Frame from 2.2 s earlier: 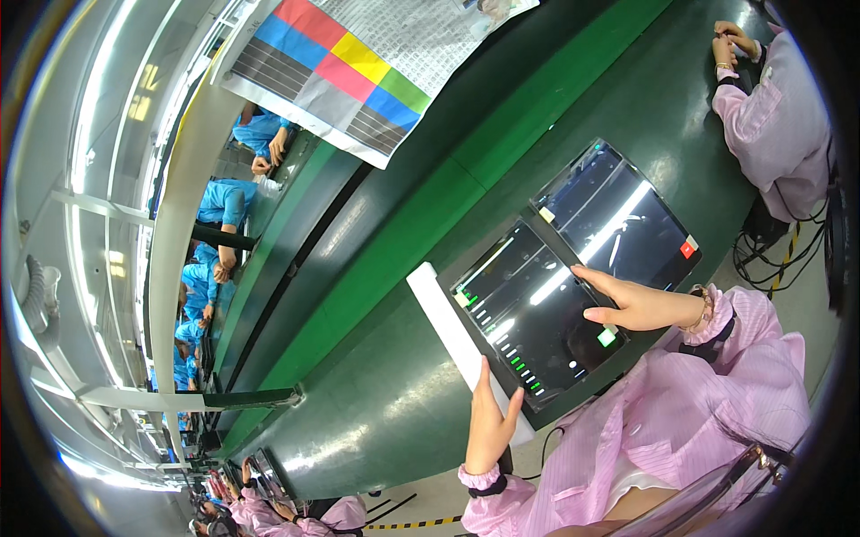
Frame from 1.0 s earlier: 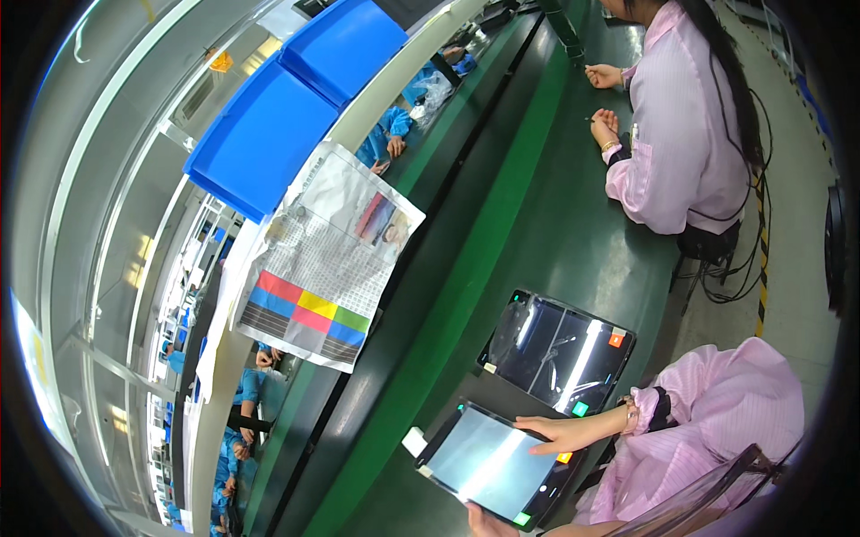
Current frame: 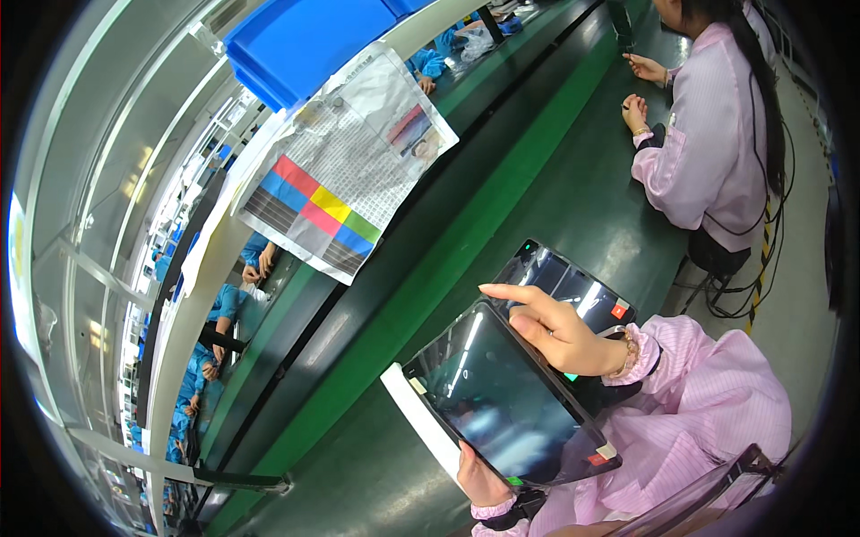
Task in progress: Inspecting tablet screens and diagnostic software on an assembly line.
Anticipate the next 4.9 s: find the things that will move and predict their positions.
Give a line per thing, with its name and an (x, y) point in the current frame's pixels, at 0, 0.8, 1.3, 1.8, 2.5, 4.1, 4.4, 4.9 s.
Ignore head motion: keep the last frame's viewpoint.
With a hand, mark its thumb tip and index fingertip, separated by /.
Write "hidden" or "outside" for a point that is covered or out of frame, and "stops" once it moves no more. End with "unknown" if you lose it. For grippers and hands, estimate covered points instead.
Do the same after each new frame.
black tablet: (508, 400) (500, 405) (490, 382) (469, 360) (416, 277) (380, 253) (381, 256) (388, 257)
left hand: (461, 449)/(473, 428) (458, 454)/(464, 430) (439, 437)/(450, 416) (410, 423)/(423, 399) (420, 379)/(420, 350) (416, 352)/(425, 358) (414, 353)/(424, 358) (419, 357)/(430, 352)
right hand: (518, 323)/(489, 287) (515, 315)/(495, 316) (515, 349)/(489, 341) (523, 300)/(485, 344) (464, 207)/(446, 238) unknown

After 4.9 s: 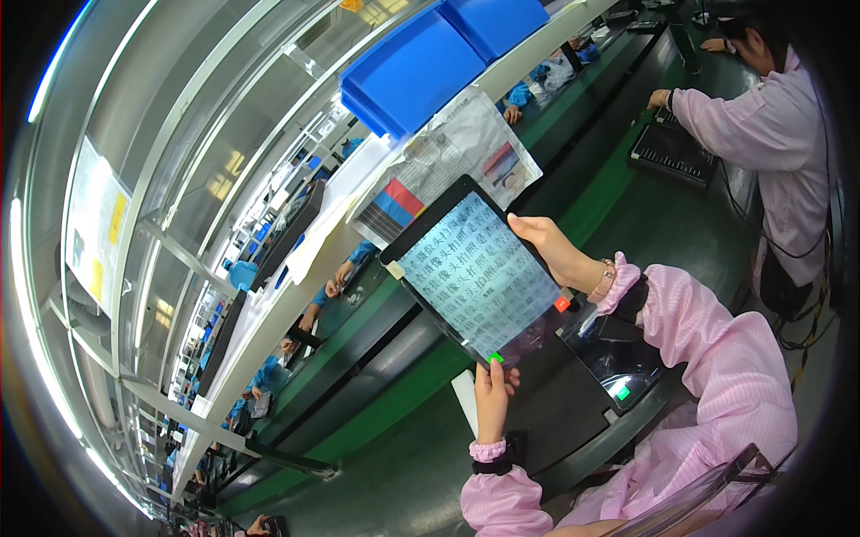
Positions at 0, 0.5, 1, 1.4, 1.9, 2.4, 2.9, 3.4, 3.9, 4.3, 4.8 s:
black tablet: (477, 273) (524, 336) (528, 321) (502, 313) (500, 312) (498, 310) stops
left hand: (492, 363)/(502, 361) (492, 364)/(494, 357) (539, 405)/(527, 390) (524, 429)/(521, 415) (507, 432)/(526, 420) (513, 428)/(531, 428) (527, 427)/(519, 411) (526, 426)/(522, 411) (523, 424)/(522, 410) (523, 424)/(525, 413) (524, 430)/(503, 411)
right hand: (512, 219)/(494, 241) (569, 279)/(560, 300) (581, 267)/(577, 295) (571, 266)/(566, 298) (565, 269)/(567, 302) (564, 266)/(545, 293) (560, 268)/(549, 299) (561, 266)/(541, 291) (563, 267)/(537, 287) (563, 266)/(540, 290) (558, 272)/(529, 288)

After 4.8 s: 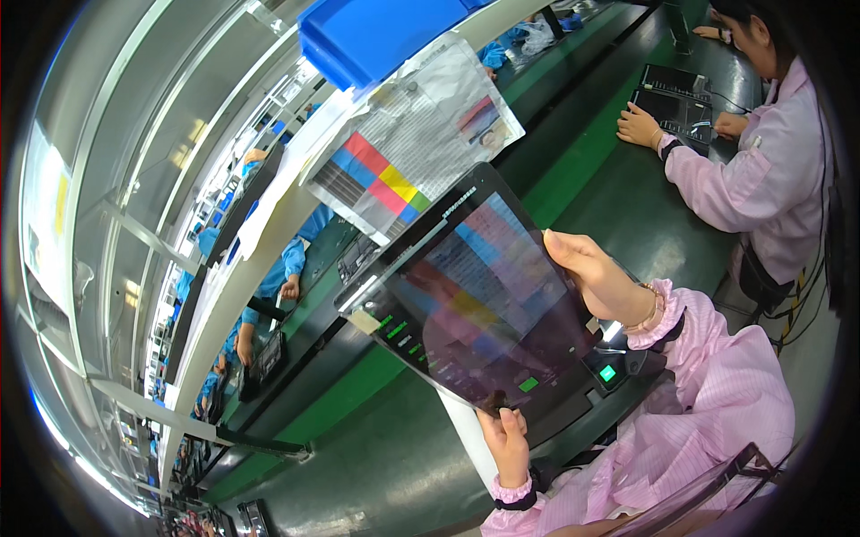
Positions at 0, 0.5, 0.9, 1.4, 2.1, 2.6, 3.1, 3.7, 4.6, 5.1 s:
black tablet: (473, 289) (480, 343) (476, 366) (507, 370) (496, 380) stops
black tablet: (611, 362) (611, 362) (611, 362) (611, 362) (611, 362) (611, 362) (611, 362) (592, 311) (604, 311) (564, 284)
long white bar: (470, 435) (470, 435) (470, 435) (470, 435) (478, 375) (529, 345) stops
left hand: (505, 413)/(481, 391) (496, 439)/(482, 429) (494, 451)/(490, 445) (487, 464)/(475, 454) (534, 423)/(506, 394) (559, 406)/(521, 385) (523, 455)/(475, 450) (526, 453)/(486, 436) (524, 452)/(486, 427) (531, 407)/(541, 370)
right hand: (549, 241)/(514, 258) (502, 294)/(489, 300) (490, 318)/(489, 332) (496, 310)/(512, 318) (630, 271)/(617, 268) (604, 401)/(587, 381) (613, 390)/(584, 375) (646, 278)/(644, 256) (656, 268)/(651, 286) (625, 273)/(621, 288)

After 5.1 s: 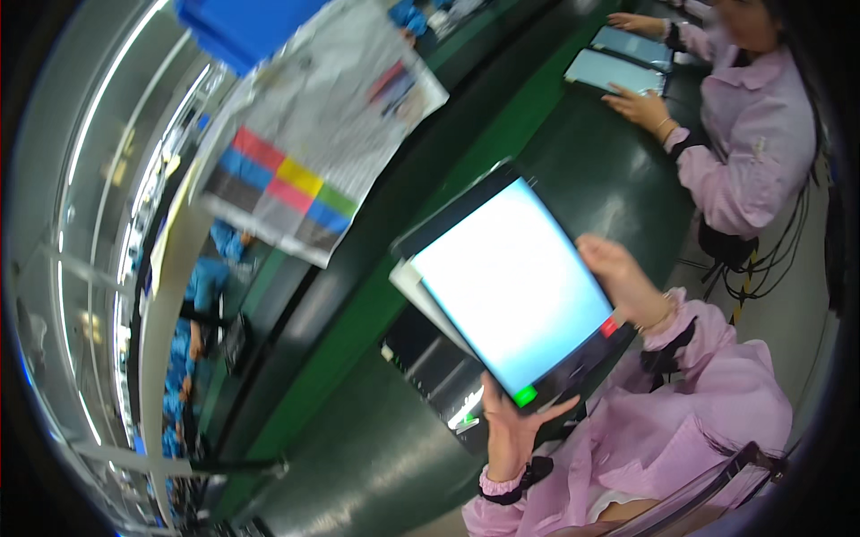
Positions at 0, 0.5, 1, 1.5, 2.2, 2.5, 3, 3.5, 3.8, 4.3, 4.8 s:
black tablet: (511, 285) (507, 310) (447, 316) (376, 223) (350, 219) (351, 219) (358, 216) (471, 297) (475, 314) (430, 289) (415, 294)
left hand: (488, 414)/(495, 364) (478, 413)/(483, 383) (432, 424)/(427, 388) (410, 357)/(366, 304) (410, 329)/(353, 291) (411, 325)/(355, 290) (418, 329)/(359, 292) (431, 338)/(413, 316) (427, 353)/(411, 330) (483, 408)/(468, 392) (480, 408)/(462, 389)
right hand: (582, 250)/(578, 266) (532, 217)/(506, 196) (485, 253)/(466, 292) (442, 145)/(407, 186) (391, 141)/(366, 183) (392, 142)/(369, 180) (410, 141)/(386, 178) (529, 228)/(502, 257) (541, 245)/(515, 271) (529, 232)/(524, 283) (525, 225)/(502, 276)

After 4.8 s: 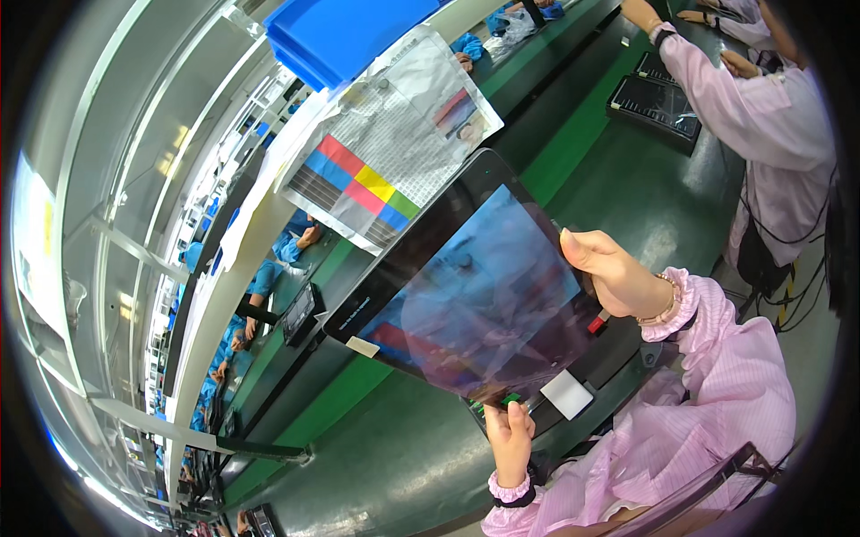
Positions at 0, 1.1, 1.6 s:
right hand: (559, 231)/(540, 272) (557, 237)/(522, 269) (567, 239)/(526, 250)

